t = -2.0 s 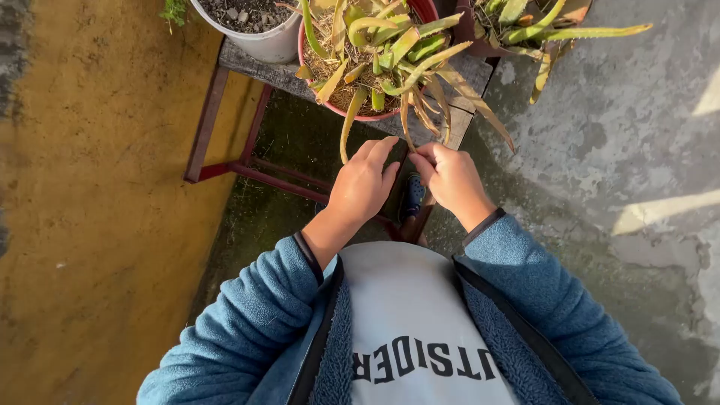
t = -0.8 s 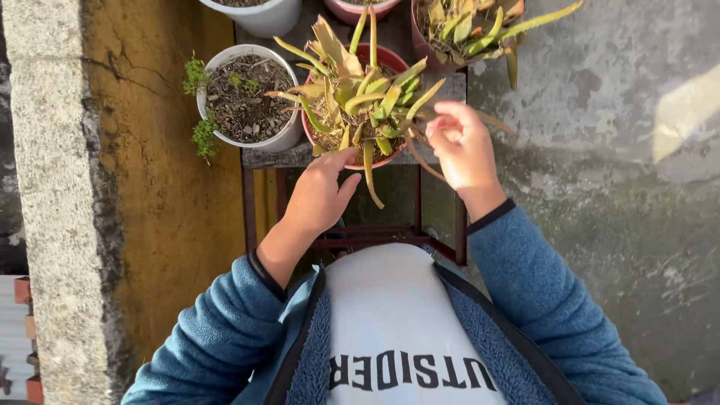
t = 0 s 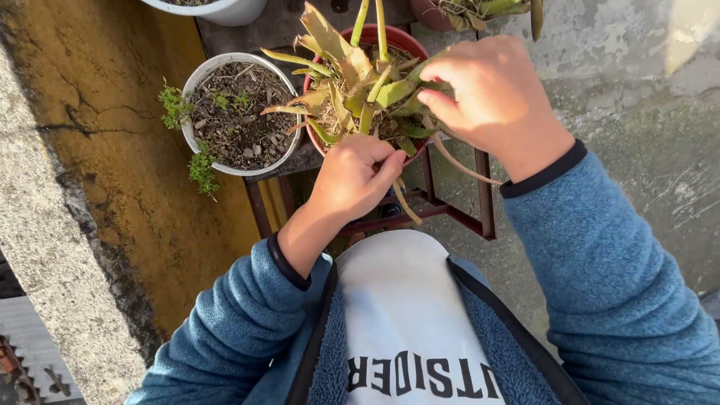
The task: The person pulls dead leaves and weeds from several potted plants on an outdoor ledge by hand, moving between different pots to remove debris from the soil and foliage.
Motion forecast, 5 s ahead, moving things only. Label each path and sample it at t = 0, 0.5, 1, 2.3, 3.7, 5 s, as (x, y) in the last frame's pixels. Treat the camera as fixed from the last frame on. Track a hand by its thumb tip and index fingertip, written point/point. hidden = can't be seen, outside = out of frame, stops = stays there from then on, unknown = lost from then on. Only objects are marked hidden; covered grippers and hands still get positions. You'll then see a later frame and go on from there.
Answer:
left hand: (401, 158)/(389, 167) (379, 180)/(376, 178) (382, 175)/(381, 171) (416, 94)/(408, 92) (412, 97)/(405, 96) (363, 215)/(361, 214)
right hand: (425, 96)/(432, 85) (411, 85)/(425, 92) (419, 79)/(434, 82) (427, 90)/(429, 84) (428, 77)/(428, 83) (404, 168)/(405, 165)

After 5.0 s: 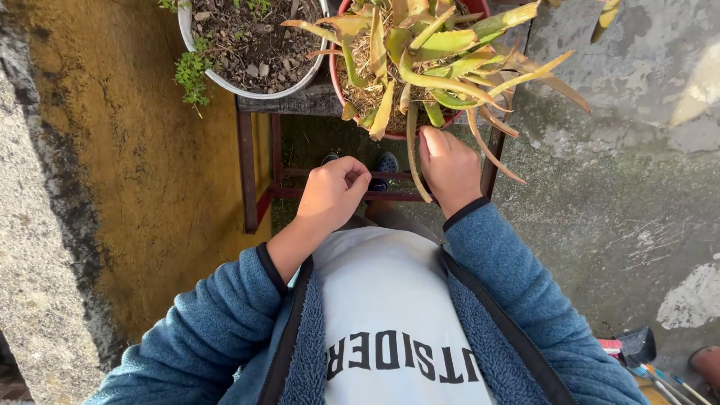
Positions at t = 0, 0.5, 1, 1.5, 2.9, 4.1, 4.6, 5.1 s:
yellowed aloe leaf tip: (377, 132) (377, 132) (377, 132) (375, 124) (372, 122) (373, 113) (369, 117) (366, 121)
left hand: (367, 177)/(364, 175) (358, 148)/(361, 150) (375, 139)/(361, 128) (367, 131)/(364, 130) (357, 115)/(361, 127) (368, 123)/(363, 125) (366, 120)/(363, 120) (361, 121)/(361, 126)
right hand: (423, 138)/(426, 134) (418, 165)/(425, 160) (387, 164)/(387, 133) (384, 166)/(383, 117) (383, 130)/(375, 133) (393, 142)/(388, 123) (385, 121)/(383, 118) (382, 116)/(375, 110)

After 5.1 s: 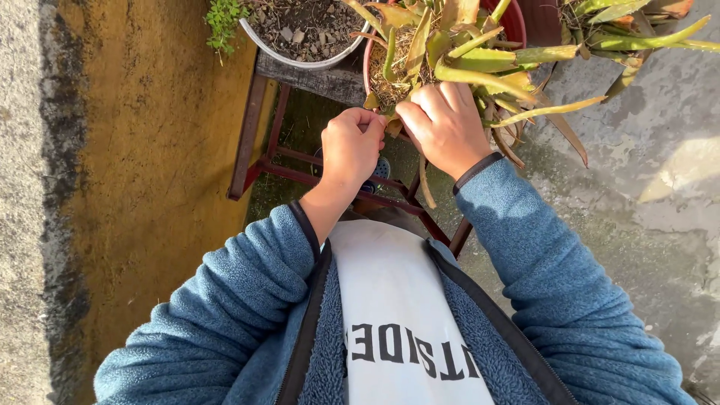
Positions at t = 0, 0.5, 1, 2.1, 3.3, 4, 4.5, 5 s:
yellowed aloe leaf tip: (388, 118) (393, 112) (364, 127) hidden (362, 160) hidden hidden hidden
left hand: (384, 117)/(382, 122) (391, 116)/(385, 119) (368, 129)/(372, 139) (381, 139)/(387, 137) (362, 158)/(350, 165) (438, 111)/(434, 111) (441, 172)/(431, 168) (552, 273)/(551, 255)
right hand: (408, 117)/(404, 109) (412, 109)/(416, 111) (410, 104)/(414, 99) (406, 109)/(414, 103) (436, 153)/(435, 133) (474, 174)/(477, 168) (504, 204)/(498, 210) (601, 300)/(598, 295)

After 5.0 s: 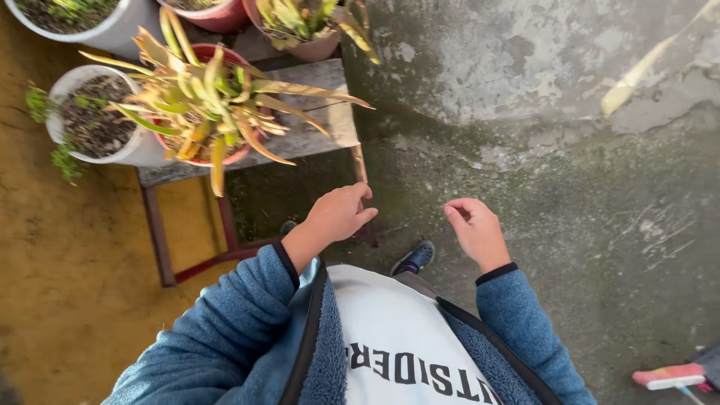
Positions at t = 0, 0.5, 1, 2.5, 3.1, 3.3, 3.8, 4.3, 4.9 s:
left hand: (373, 213)/(367, 200) (466, 181)/(458, 174) (406, 58)/(402, 59) outside outside outside outside outside outside
right hand: (448, 210)/(448, 207) (516, 191)/(513, 183) (488, 33)/(482, 31) outside outside outside outside stops

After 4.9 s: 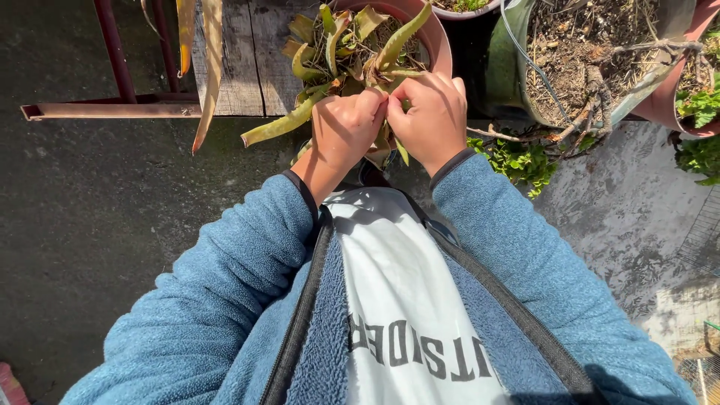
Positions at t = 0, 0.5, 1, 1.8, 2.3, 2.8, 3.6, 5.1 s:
green aloe leaf piece: (407, 74) (406, 72) (410, 72) (406, 70) (412, 71) (414, 75) (472, 34) hidden
left hand: (385, 102)/(378, 101) (386, 97)/(381, 90) (389, 96)/(379, 96) (385, 92)/(380, 85) (385, 95)/(378, 91) (385, 96)/(380, 93) (375, 101)/(369, 97) (372, 182)/(372, 168)
right hand: (393, 100)/(400, 103) (393, 99)/(403, 97) (402, 92)/(410, 91) (398, 98)/(402, 85) (405, 87)/(409, 79) (422, 79)/(421, 80) (482, 34)/(482, 40) (470, 170)/(473, 162)

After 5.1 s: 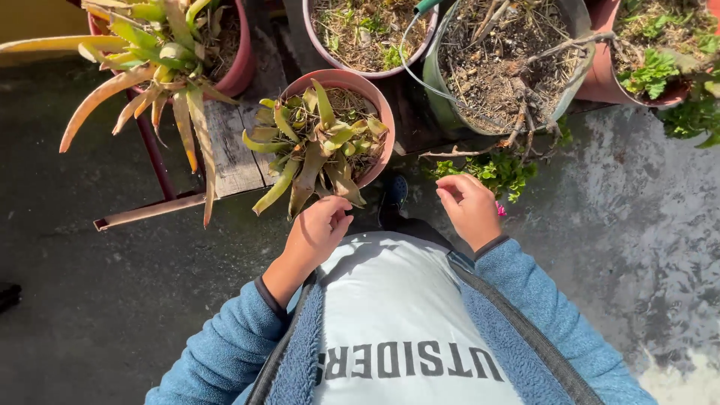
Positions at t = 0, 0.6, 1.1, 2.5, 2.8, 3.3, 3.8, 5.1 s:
left hand: (350, 220)/(347, 208) (461, 223)/(453, 217) (577, 229)/(557, 232) (679, 112)/(678, 107) (657, 101)/(649, 101) (651, 24)/(664, 6) (628, 38)/(628, 18) (614, 24)/(609, 24)
right hand: (439, 191)/(441, 183) (549, 232)/(549, 231) (628, 221)/(624, 220) outside outside (719, 26)/(715, 16) (653, 42)/(656, 20) (598, 27)/(604, 17)

